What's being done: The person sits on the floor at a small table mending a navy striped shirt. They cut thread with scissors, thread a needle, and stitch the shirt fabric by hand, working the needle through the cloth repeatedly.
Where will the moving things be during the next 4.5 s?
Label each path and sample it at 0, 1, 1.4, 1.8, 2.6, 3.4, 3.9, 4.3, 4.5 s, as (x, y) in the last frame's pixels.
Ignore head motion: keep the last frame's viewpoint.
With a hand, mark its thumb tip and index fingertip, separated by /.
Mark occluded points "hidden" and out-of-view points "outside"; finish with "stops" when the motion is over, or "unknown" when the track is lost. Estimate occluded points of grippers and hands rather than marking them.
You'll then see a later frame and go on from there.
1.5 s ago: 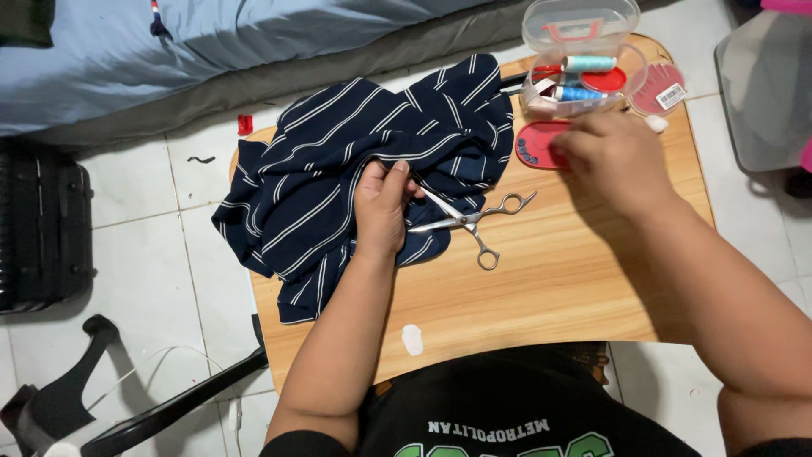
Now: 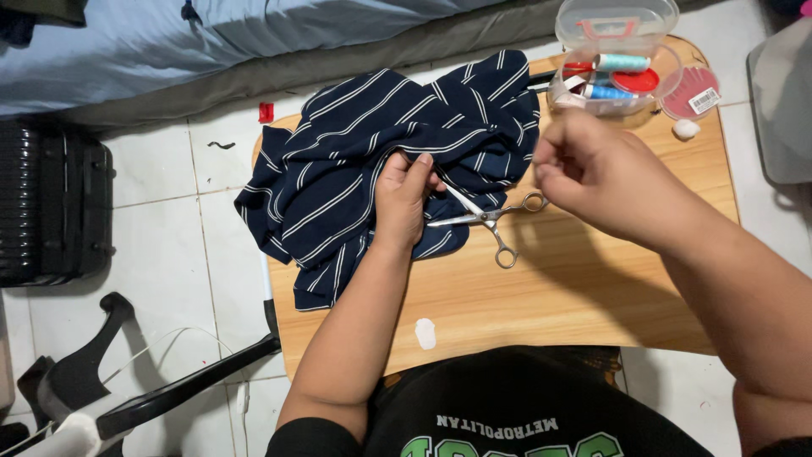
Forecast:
sewing needle with blue thread: (535, 161) (591, 79) (600, 124) (466, 175) (435, 167) stops
right hand: (540, 176)/(543, 163) (619, 78)/(610, 73) (623, 126)/(611, 121) (484, 180)/(477, 174) (440, 171)/(440, 168) (445, 167)/(445, 166) (446, 169)/(446, 167) (445, 167)/(454, 147) (442, 167)/(457, 150)

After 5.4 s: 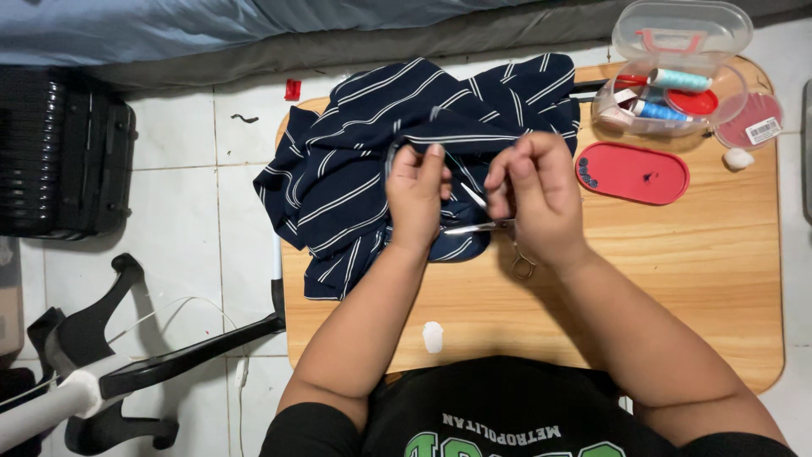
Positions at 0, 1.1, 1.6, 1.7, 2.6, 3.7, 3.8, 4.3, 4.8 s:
sewing needle with blue thread: (513, 147) (485, 154) (467, 171) (468, 167) (500, 129) (486, 190) (479, 157) (466, 156) (465, 153)
right hand: (513, 161)/(510, 156) (496, 156)/(490, 160) (476, 172)/(471, 175) (478, 166)/(473, 170) (513, 143)/(505, 129) (498, 195)/(489, 189) (493, 166)/(487, 157) (475, 165)/(473, 157) (476, 165)/(472, 151)

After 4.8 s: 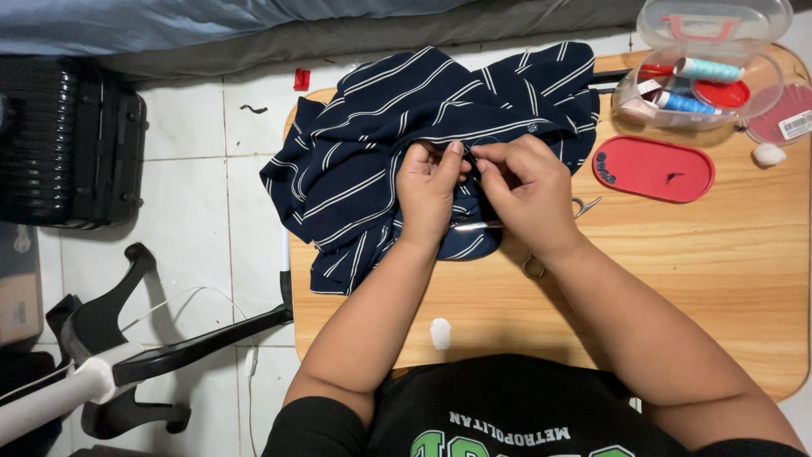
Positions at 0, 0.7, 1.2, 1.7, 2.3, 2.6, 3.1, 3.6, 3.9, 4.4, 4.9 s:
sewing needle with blue thread: (471, 152) (473, 154) (485, 161) (481, 153) (470, 198) (482, 165) (498, 150) (497, 152) (532, 126) (598, 95) (474, 146)
left hand: (458, 146)/(455, 148) (467, 151)/(457, 158) (483, 167)/(472, 169) (474, 152)/(462, 163) (456, 144)/(456, 145) (455, 142)/(454, 145) (469, 153)/(465, 161) (468, 153)/(471, 161) (445, 138)/(448, 148) stops
right hand: (482, 164)/(478, 150) (485, 164)/(480, 152) (490, 164)/(491, 159) (489, 161)/(490, 152) (482, 201)/(479, 192) (487, 173)/(490, 173) (496, 152)/(497, 160) (494, 157)/(499, 158) (546, 127)/(545, 126) (617, 98)/(615, 99) (485, 159)/(484, 141)

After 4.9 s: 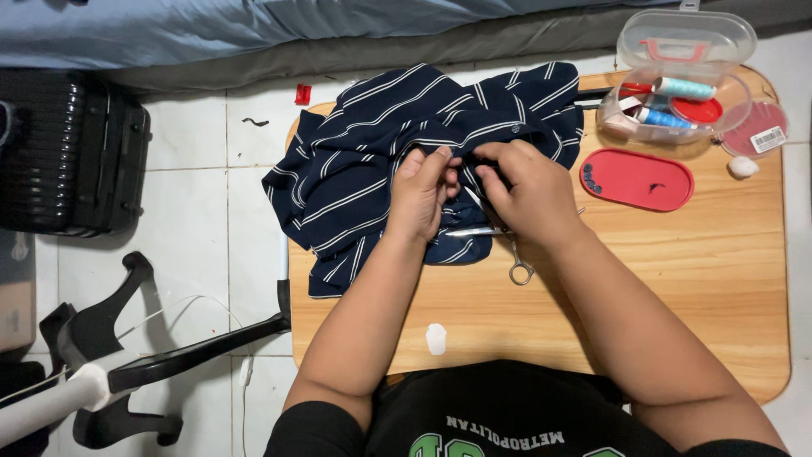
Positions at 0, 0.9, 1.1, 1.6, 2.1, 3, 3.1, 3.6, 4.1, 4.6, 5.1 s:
navy striped shirt: (406, 150) (407, 151) (406, 151) (407, 152) (407, 149) (411, 150) (411, 150) (410, 150) (408, 148) (402, 156) (397, 170)
sewing needle with blue thread: (472, 155) (487, 161) (489, 152) (489, 154) (497, 157) (556, 194) (556, 194) (532, 259) (475, 161) (460, 159) (448, 182)
left hand: (444, 149)/(445, 153) (455, 153)/(455, 160) (463, 159)/(463, 165) (469, 162)/(471, 165) (448, 150)/(449, 153) (440, 145)/(442, 151) (440, 145)/(443, 150) (442, 146)/(444, 152) (455, 151)/(454, 153) (461, 154)/(462, 157) (451, 165)/(450, 176)
right hand: (482, 168)/(482, 151) (499, 164)/(493, 170) (498, 149)/(493, 154) (500, 146)/(494, 150) (507, 169)/(504, 154) (574, 217)/(567, 189) (572, 218)/(570, 189) (553, 256)/(541, 244) (485, 163)/(482, 155) (472, 177)/(458, 163) (460, 187)/(451, 182)

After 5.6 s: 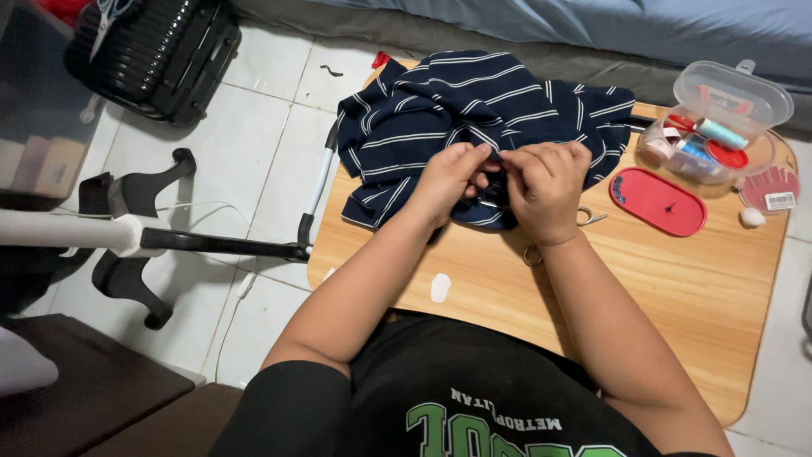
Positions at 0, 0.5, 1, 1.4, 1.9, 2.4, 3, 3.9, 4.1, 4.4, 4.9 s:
navy striped shirt: (464, 127) (471, 128) (456, 135) (463, 124) (477, 118) (467, 121) (487, 140) (476, 139) (478, 139) (476, 139) (473, 128)
sewing needle with blue thread: (500, 155) (457, 161) (433, 170) (433, 166) (435, 170) (400, 174) (364, 192) (380, 183) (381, 181) (385, 187) (386, 197)
white pole stand with black legs: (127, 235) (127, 235) (171, 230) (178, 213) (184, 187) (181, 179) (179, 163) (167, 172) (170, 164) (174, 173) (158, 150)
left hand: (486, 148)/(485, 162) (305, 181)/(305, 185) (262, 216)/(245, 235) (272, 213)/(261, 223) (277, 199)/(259, 210) (280, 190)/(261, 202) (280, 176)/(258, 187) (266, 182)/(228, 206) (273, 186)/(242, 191) (280, 199)/(257, 203) (267, 190)/(250, 193)
right hand: (509, 160)/(507, 156) (468, 161)/(466, 166) (439, 170)/(442, 174) (440, 167)/(441, 170) (444, 171)/(441, 171) (409, 172)/(408, 175) (374, 195)/(368, 192) (389, 184)/(387, 182) (390, 183)/(389, 181) (396, 188)/(393, 187) (394, 198)/(390, 196)

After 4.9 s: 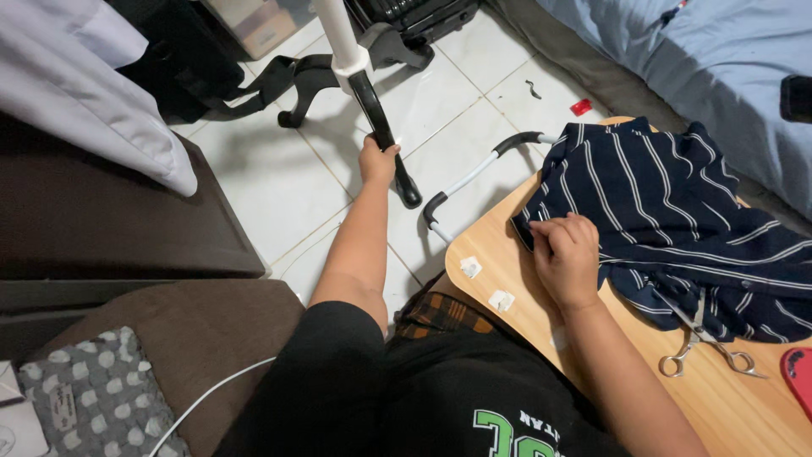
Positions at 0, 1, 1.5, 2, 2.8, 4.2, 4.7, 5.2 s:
navy striped shirt: (660, 222) (658, 233) (687, 240) (692, 245) (701, 232) (705, 239) (685, 229) (685, 225)
sewing needle with blue thread: (529, 226) (525, 233) (662, 261) outside (805, 312) outside (756, 339) (727, 357)
white pole stand with black legs: (350, 63) (381, 49) (389, 45) stops
left hand: (397, 150)/(381, 143) (429, 137)/(402, 126) (604, 201)/(611, 197) (747, 306)/(743, 293) (765, 296)/(761, 304) outside (757, 248)/(742, 256) (758, 244)/(748, 257)
right hand: (534, 232)/(535, 228) (528, 239)/(530, 235) (662, 271)/(669, 267) outside (803, 325)/outside outside (769, 353)/(765, 343) (744, 367)/(735, 357)

